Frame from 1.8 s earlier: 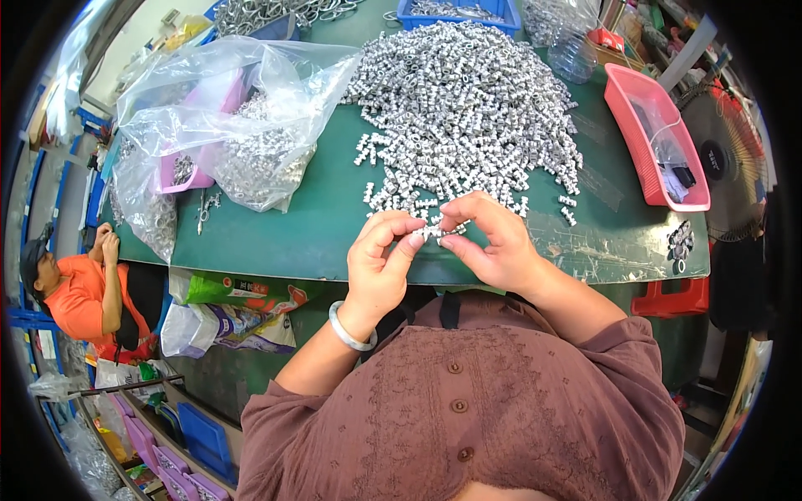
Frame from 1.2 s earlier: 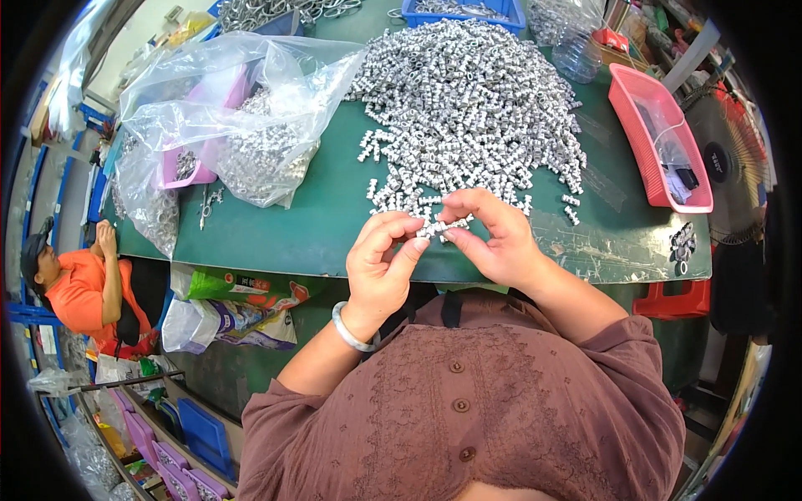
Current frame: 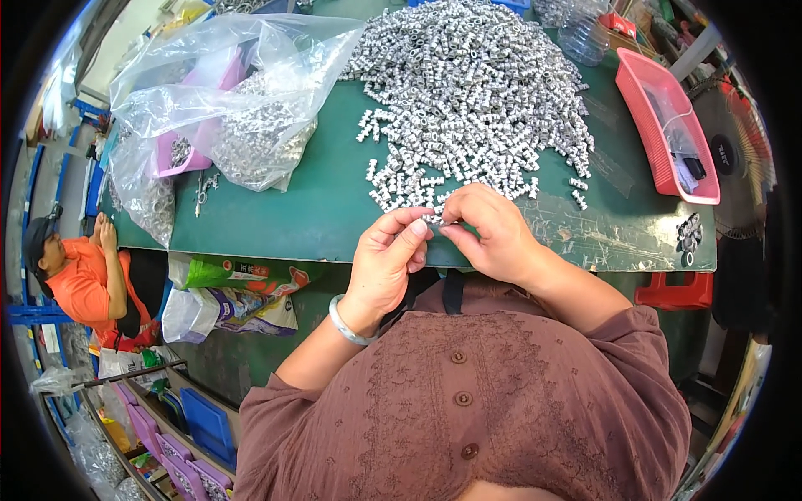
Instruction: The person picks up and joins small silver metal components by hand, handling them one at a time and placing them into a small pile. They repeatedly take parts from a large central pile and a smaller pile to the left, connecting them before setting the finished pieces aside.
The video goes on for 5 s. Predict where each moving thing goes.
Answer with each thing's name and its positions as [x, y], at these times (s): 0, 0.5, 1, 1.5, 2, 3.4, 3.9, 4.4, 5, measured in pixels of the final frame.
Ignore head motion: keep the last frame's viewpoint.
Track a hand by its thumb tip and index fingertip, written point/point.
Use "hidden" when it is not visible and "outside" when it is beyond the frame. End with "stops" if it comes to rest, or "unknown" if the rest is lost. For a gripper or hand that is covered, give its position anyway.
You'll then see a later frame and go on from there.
small silver metal component: [434, 219] [410, 219] [408, 224] [418, 235] [420, 239] hidden hidden hidden hidden
small silver metal component: hidden hidden hidden hidden hidden [465, 205] [447, 224] [421, 223] [418, 226]
left hand: [416, 223]/[426, 215] [394, 216]/[410, 212] [391, 222]/[412, 212] [406, 236]/[418, 226] [413, 242]/[417, 232] [409, 228]/[418, 221] [430, 222]/[438, 212] [408, 214]/[423, 214] [406, 217]/[420, 212]
right hand: [447, 228]/[453, 217] [462, 224]/[461, 208] [473, 228]/[469, 221] [472, 232]/[465, 224] [472, 230]/[467, 224] [469, 215]/[479, 210] [462, 227]/[461, 220] [460, 223]/[461, 212] [459, 218]/[463, 211]

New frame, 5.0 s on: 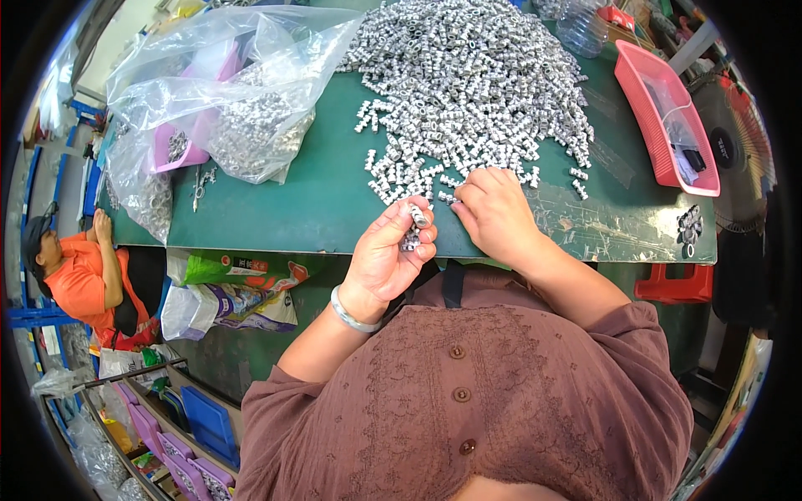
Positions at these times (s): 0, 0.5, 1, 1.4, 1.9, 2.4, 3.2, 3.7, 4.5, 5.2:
handful of silver metal components: [411, 238] [423, 242] [423, 240] [413, 234] [417, 239] [417, 235] [416, 243] [423, 239] [417, 244] [430, 235]
small silver metal component: [446, 197] [445, 208] [435, 216] hidden hidden hidden hidden hidden hidden hidden
small silver metal component: hidden hidden [448, 182] [452, 196] [443, 210] [436, 214] hidden hidden hidden hidden
small silver metal component: hidden hidden hidden hidden hidden hidden [463, 198] [436, 215] hidden hidden
small silver metal component: hidden hidden hidden hidden hidden hidden hidden hidden [486, 203] [444, 211]
left hand: [405, 207]/[419, 202] [414, 206]/[435, 207] [418, 211]/[432, 202] [399, 209]/[415, 209] [433, 218]/[433, 206] [425, 217]/[429, 203] [413, 215]/[421, 206] [420, 207]/[433, 202] [414, 212]/[424, 211] [428, 198]/[441, 202]
right hand: [458, 208]/[462, 200] [462, 215]/[464, 205] [466, 201]/[464, 186] [465, 200]/[463, 188] [459, 214]/[462, 204] [471, 197]/[470, 182] [476, 206]/[475, 195] [472, 196]/[470, 184] [493, 214]/[496, 199] [493, 186]/[495, 171]

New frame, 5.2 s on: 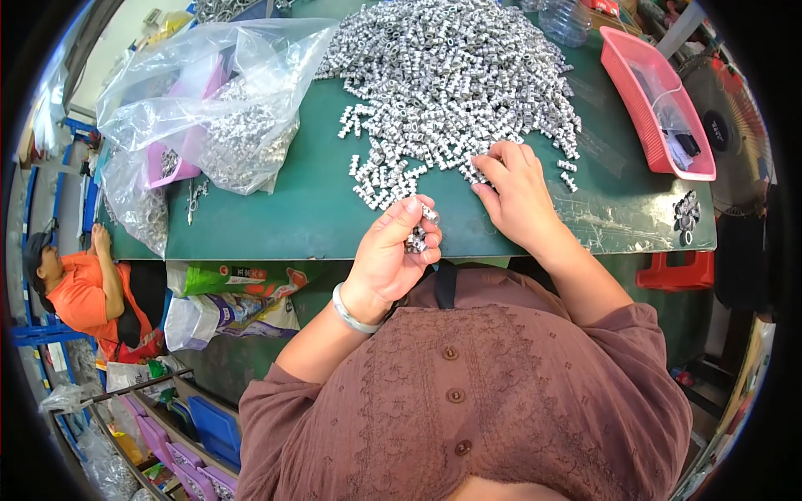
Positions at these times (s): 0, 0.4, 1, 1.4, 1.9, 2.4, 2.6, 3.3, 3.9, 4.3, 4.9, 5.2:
handful of silver metal components: [416, 237] [409, 232] [417, 238] [415, 232] [412, 230] [419, 231] [415, 230] [435, 237] [423, 227] [425, 237] [428, 233] [426, 229]
small silver metal component: hidden [463, 184] [451, 192] [425, 206] hidden hidden hidden hidden hidden hidden hidden hidden
small silver metal component: hidden hidden hidden [466, 179] [450, 183] [431, 202] [419, 203] hidden hidden hidden hidden hidden
small silver metal component: hidden hidden hidden hidden hidden hidden [481, 187] [458, 203] [426, 205] hidden hidden hidden
small silver metal component: hidden hidden hidden hidden hidden hidden hidden hidden hidden [477, 185] [437, 204] [431, 205]
left hand: [412, 201]/[426, 203] [403, 201]/[415, 206] [424, 212]/[426, 202] [409, 198]/[422, 200] [393, 197]/[416, 198] [411, 194]/[428, 196] [403, 192]/[423, 201] [435, 204]/[447, 202] [413, 199]/[426, 204] [429, 214]/[434, 199] [421, 199]/[430, 205] [419, 201]/[430, 203]
right hand: [479, 184]/[480, 169] [470, 193]/[472, 181] [469, 190]/[468, 187] [463, 188]/[468, 177] [465, 192]/[468, 184] [457, 205]/[462, 193] [477, 198]/[482, 182] [460, 215]/[463, 191] [498, 193]/[503, 183] [485, 194]/[494, 185] [486, 211]/[497, 192] [509, 197]/[516, 182]

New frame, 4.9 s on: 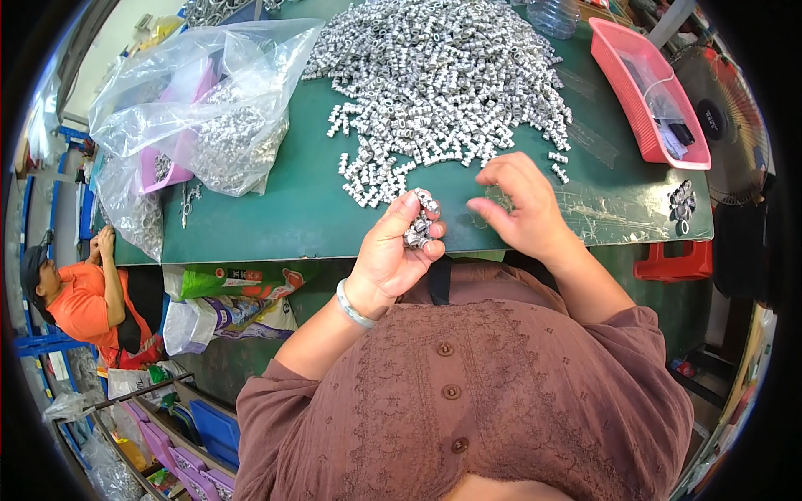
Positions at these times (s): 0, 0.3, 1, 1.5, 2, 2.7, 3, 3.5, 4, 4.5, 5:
handful of silver metal components: [419, 228] [416, 225] [421, 236] [430, 231] [426, 228] [440, 232] [435, 230] [409, 217] [341, 174] [172, 43] hidden
small silver metal component: hidden [496, 177] [485, 193] [462, 210] [432, 209] hidden hidden hidden hidden hidden hidden
small silver metal component: hidden hidden hidden hidden [508, 174] [468, 197] [446, 203] [411, 192] [333, 147] hidden hidden
left hand: [411, 195]/[420, 200] [408, 196]/[419, 198] [429, 213]/[429, 201] [448, 219]/[449, 201] [416, 196]/[428, 201] [444, 206]/[448, 193] [429, 196]/[442, 193] [397, 182]/[413, 183] [324, 142]/[337, 144] [153, 26]/[168, 27] [293, 106]/[293, 88]
right hand: [476, 205]/[486, 185] [500, 190]/[507, 175] [499, 191]/[500, 184] [477, 210]/[473, 208] [512, 186]/[515, 170] [485, 204]/[491, 195] [473, 214]/[480, 199] [485, 192]/[489, 182] [485, 193]/[489, 186] [491, 196]/[494, 188] [407, 182]/[407, 162]

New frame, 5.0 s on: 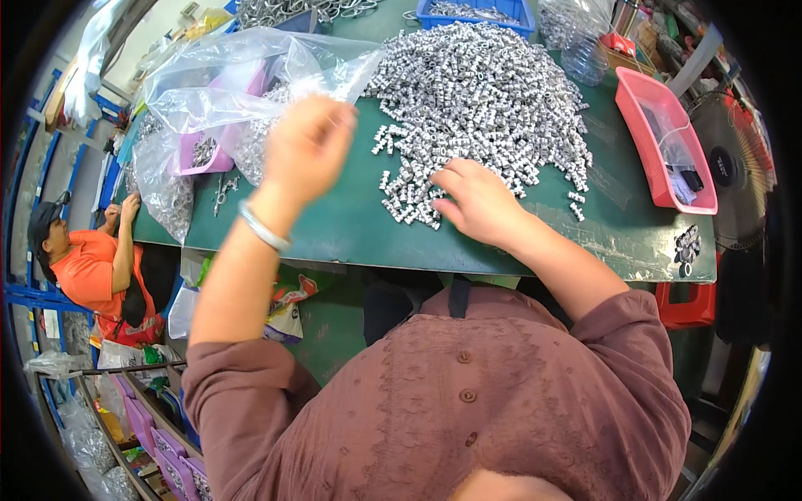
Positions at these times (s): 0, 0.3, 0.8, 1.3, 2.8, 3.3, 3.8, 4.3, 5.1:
small silver metal component: hidden hidden hidden hidden [454, 235] [443, 255] hidden hidden hidden
small silver metal component: hidden hidden hidden hidden [480, 221] [478, 222] [473, 234] [452, 229] hidden
small silver metal component: hidden hidden hidden hidden hidden hidden hidden [493, 230] [462, 230]
left hand: [345, 122]/[346, 105] [407, 220]/[404, 186] [426, 231]/[427, 210] [434, 238]/[436, 223] [440, 234]/[454, 233] [439, 237]/[450, 229] [465, 241]/[467, 227] [442, 223]/[454, 222] [454, 224]/[464, 225]
right hand: [436, 205]/[438, 188] [440, 221]/[438, 209] [496, 228]/[491, 205] [482, 228]/[487, 210] [495, 237]/[497, 219] [491, 232]/[495, 223] [486, 240]/[489, 226] [499, 234]/[501, 225] [503, 233]/[507, 208]

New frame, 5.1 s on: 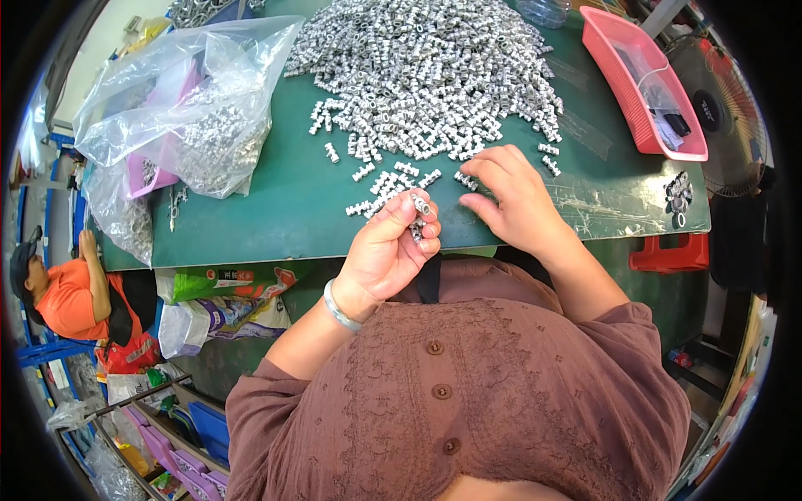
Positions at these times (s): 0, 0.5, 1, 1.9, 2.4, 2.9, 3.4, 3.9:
handful of silver metal components: [417, 227] [421, 226] [411, 221] [411, 222] [398, 238] [399, 230] [390, 228] [390, 230]
small silver metal component: [466, 182] [462, 185] [441, 208] [410, 208] hidden hidden hidden hidden
small silver metal component: [430, 178] [430, 178] [430, 178] [430, 178] [428, 182] [402, 202] [389, 205] [391, 209]
left hand: [410, 198]/[422, 198] [408, 198]/[424, 193] [442, 221]/[437, 196] [401, 202]/[415, 197] [394, 203]/[408, 203] [389, 195]/[407, 194] [378, 200]/[397, 198] [378, 199]/[395, 199]
right hand: [469, 200]/[470, 172] [473, 191]/[470, 179] [454, 212]/[456, 200] [477, 193]/[473, 182] [446, 185]/[448, 180] [442, 204]/[440, 189] [422, 177]/[420, 166] [437, 176]/[433, 172]

